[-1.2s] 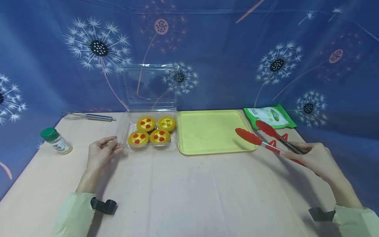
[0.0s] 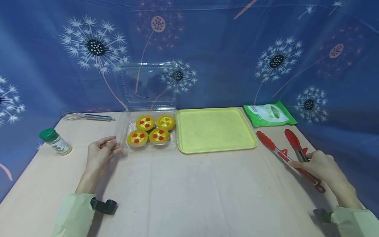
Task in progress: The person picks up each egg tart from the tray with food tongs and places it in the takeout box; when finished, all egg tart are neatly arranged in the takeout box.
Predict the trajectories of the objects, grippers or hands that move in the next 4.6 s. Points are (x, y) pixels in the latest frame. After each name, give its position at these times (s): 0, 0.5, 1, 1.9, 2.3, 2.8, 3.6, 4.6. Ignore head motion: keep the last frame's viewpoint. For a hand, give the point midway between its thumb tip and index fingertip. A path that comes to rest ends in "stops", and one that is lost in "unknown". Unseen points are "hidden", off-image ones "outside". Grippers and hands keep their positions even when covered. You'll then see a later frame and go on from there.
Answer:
red-tipped metal tongs: (293, 158) (285, 162) stops
clear plastic takeout box with hinged lid: (150, 111) (150, 111) (150, 111) (150, 111) (150, 111) (150, 110) (148, 124) (147, 125)
left hand: (115, 139) (115, 139) (116, 138) (123, 124) (123, 113) (126, 109) (125, 108) (116, 133)
right hand: (302, 169) (291, 170) (267, 147) (180, 124) (179, 113) (179, 107) (180, 107) (181, 128)

